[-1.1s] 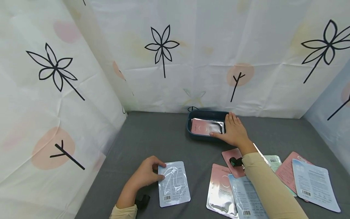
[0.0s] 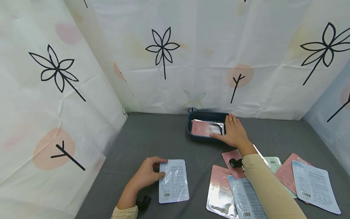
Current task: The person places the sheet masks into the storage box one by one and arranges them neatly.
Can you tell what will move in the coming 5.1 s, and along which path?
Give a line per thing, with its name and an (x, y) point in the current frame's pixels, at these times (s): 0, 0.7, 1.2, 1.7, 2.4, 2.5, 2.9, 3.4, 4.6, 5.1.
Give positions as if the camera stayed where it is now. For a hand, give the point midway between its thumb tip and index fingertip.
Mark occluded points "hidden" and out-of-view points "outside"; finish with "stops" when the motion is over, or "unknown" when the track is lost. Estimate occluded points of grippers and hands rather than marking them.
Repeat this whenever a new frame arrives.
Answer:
light blue sheet mask packet: (174, 181) (176, 163) (177, 153) (180, 143) (182, 132) (181, 132) (177, 132) (183, 138) (188, 132) (188, 131)
left hand: (166, 170) (169, 153) (173, 143) (176, 135) (176, 124) (175, 123) (173, 123) (181, 128) (176, 126) (176, 125)

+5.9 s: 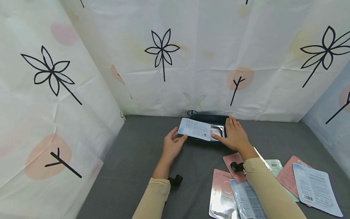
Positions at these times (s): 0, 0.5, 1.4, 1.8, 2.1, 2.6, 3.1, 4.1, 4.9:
light blue sheet mask packet: (195, 129) (206, 132) stops
light blue sheet mask packet: (314, 189) (314, 189) (314, 189) (314, 189) (314, 189) (314, 189) (315, 189) (313, 188) (304, 185)
left hand: (181, 131) (188, 134) (188, 135) (182, 132) (181, 127) (193, 123) (200, 124) unknown

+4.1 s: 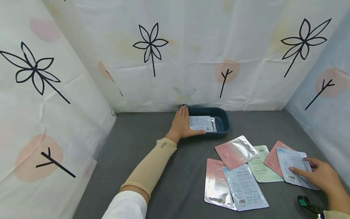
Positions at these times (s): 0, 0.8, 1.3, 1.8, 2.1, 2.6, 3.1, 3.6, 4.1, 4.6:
light blue sheet mask packet: (296, 168) (288, 166) (281, 153) (266, 137) (255, 130) (240, 124) (237, 125) (231, 124) (222, 122) (209, 123)
right hand: (302, 166) (297, 156) (287, 142) (273, 127) (265, 120) (251, 116) (248, 120) (242, 121) (237, 120) (231, 125)

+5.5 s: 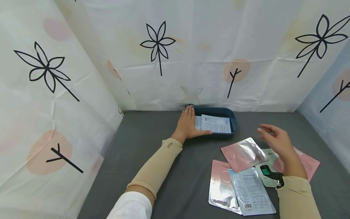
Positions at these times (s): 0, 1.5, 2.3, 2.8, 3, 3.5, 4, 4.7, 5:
pink sheet mask packet: (298, 167) (295, 167) (294, 166) (290, 166) (287, 164) (283, 162) (286, 155) (270, 138) (260, 132)
right hand: (260, 128) (312, 166) (306, 164) (304, 158) (301, 154) (296, 149) (297, 142) (283, 126) (273, 122)

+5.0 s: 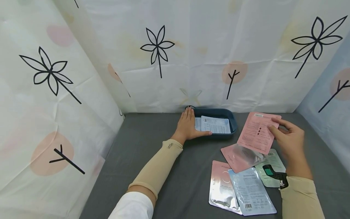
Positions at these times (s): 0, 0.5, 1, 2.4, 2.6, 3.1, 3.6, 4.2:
pink sheet mask packet: (259, 132) (246, 129) (242, 122) (218, 122) stops
right hand: (272, 122) (259, 120) (255, 123) (234, 130) (233, 130) (233, 132) (249, 139) (269, 151)

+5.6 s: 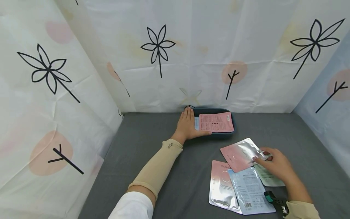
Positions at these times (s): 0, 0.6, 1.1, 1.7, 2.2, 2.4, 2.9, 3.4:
pink and silver sheet mask packet: (243, 155) (243, 155) (243, 154) (243, 153) (244, 152) (244, 152) (247, 147) (250, 136)
right hand: (258, 155) (256, 156) (254, 154) (253, 151) (253, 150) (254, 149) (258, 146) (263, 135)

